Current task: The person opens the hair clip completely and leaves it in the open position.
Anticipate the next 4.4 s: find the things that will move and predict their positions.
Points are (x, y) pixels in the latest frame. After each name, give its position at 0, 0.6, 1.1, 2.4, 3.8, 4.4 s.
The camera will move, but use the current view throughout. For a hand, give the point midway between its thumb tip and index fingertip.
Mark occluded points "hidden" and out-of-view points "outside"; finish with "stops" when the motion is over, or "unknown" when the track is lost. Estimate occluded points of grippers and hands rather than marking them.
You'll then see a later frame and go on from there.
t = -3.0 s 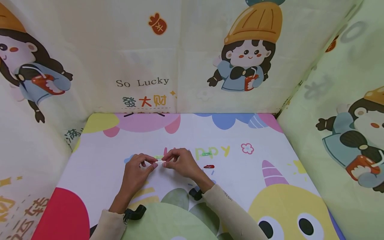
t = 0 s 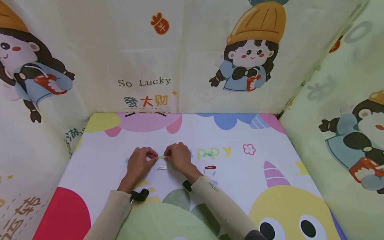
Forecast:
right hand: (163, 158) (163, 155) (164, 153) (164, 153) (164, 156) (168, 150)

